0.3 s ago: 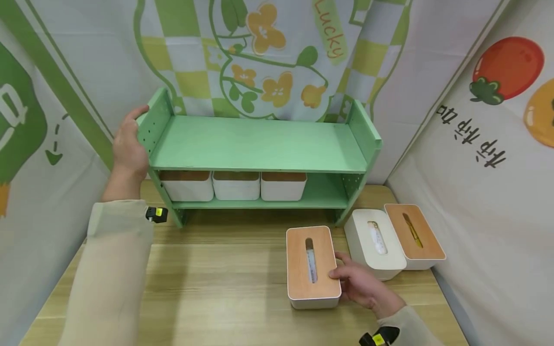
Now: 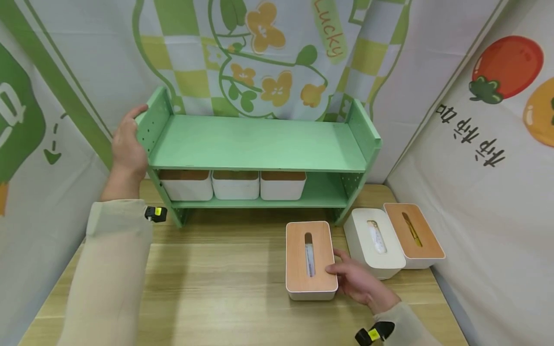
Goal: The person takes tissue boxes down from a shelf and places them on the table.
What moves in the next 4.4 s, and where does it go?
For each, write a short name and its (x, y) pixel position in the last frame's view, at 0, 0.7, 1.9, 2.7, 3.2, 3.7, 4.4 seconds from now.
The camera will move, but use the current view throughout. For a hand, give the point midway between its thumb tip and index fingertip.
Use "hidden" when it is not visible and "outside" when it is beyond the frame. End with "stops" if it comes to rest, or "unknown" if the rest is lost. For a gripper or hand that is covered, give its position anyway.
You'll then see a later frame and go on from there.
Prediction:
white tissue box with wooden lid and dark slot: (311, 260) (315, 254) (329, 245) (336, 245) (333, 246) (338, 247) (338, 247)
right hand: (320, 255) (325, 245) (306, 262) (314, 262) (324, 237) (361, 175) (370, 126)

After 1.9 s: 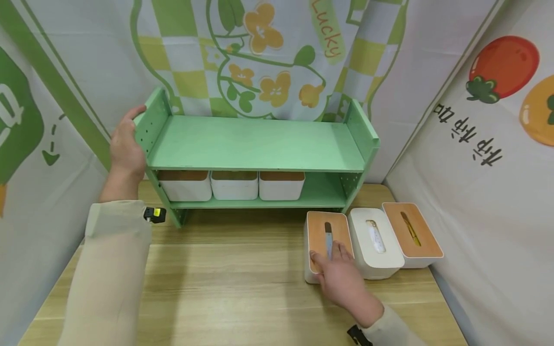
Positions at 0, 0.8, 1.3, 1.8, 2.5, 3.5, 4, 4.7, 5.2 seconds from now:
left hand: (132, 115) (131, 115) (132, 114) (132, 115) (131, 114) (129, 116) (231, 175) (294, 186) (292, 183)
right hand: (305, 261) (313, 262) (323, 237) (359, 174) (368, 126) (361, 125) stops

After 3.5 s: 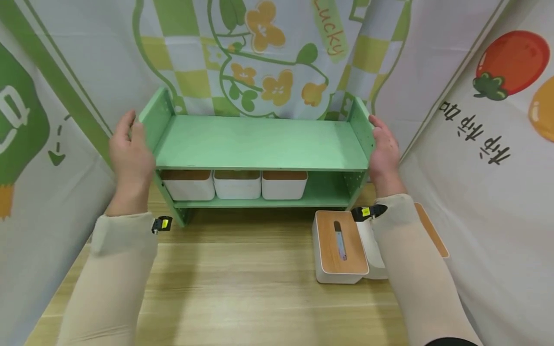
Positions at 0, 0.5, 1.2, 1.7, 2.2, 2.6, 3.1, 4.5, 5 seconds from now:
white tissue box with wooden lid and flat white tissue: (284, 185) (284, 185) (284, 185) (285, 183) (286, 183) (286, 186) (287, 191) (291, 196) (288, 197)
left hand: (132, 116) (233, 175) (296, 186) (294, 182) (294, 188) (301, 183) (302, 188) (289, 193) (253, 190)

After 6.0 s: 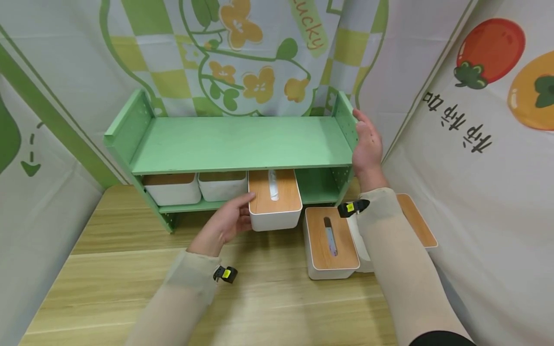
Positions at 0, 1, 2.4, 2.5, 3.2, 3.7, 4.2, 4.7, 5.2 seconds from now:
white tissue box with wooden lid and flat white tissue: (274, 198) (273, 205) (244, 242) (240, 245) (230, 256) (228, 255) (225, 256) (229, 254) (237, 252)
left hand: (250, 197) (250, 209) (220, 246) (218, 250) (209, 261) (208, 261) (206, 263) (209, 261) (218, 259)

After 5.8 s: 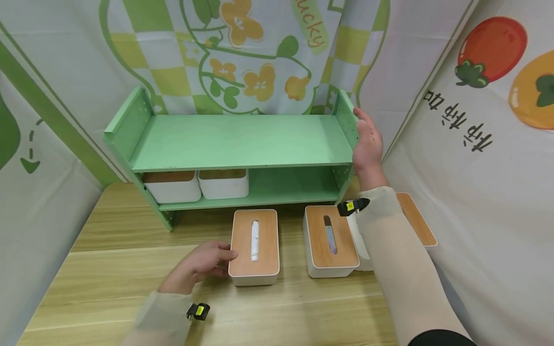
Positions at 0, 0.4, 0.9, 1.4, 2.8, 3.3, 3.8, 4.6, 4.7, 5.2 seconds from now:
white tissue box with wooden lid and flat white tissue: (255, 246) (264, 244) (276, 242) (283, 242) stops
left hand: (234, 253) (243, 249) (253, 246) (261, 246) (266, 249) (259, 236) (245, 207) (236, 180) (237, 172) (239, 160)

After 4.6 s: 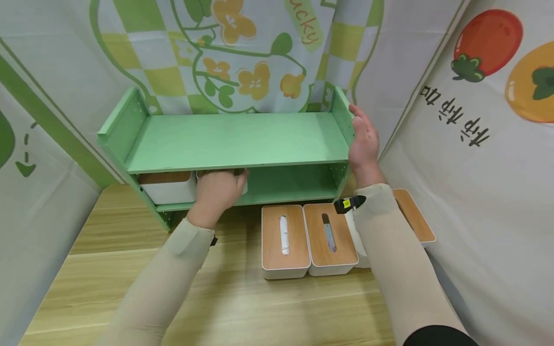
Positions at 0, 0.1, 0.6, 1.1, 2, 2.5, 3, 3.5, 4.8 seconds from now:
white tissue box with bamboo lid and protruding tissue: (222, 183) (222, 182) (223, 182) (223, 188) (223, 192) (224, 195) (225, 197) (223, 197) (224, 204)
left hand: (232, 180) (234, 171) (235, 160) (237, 176) (240, 184) (242, 191) (203, 192) (193, 197) (200, 205)

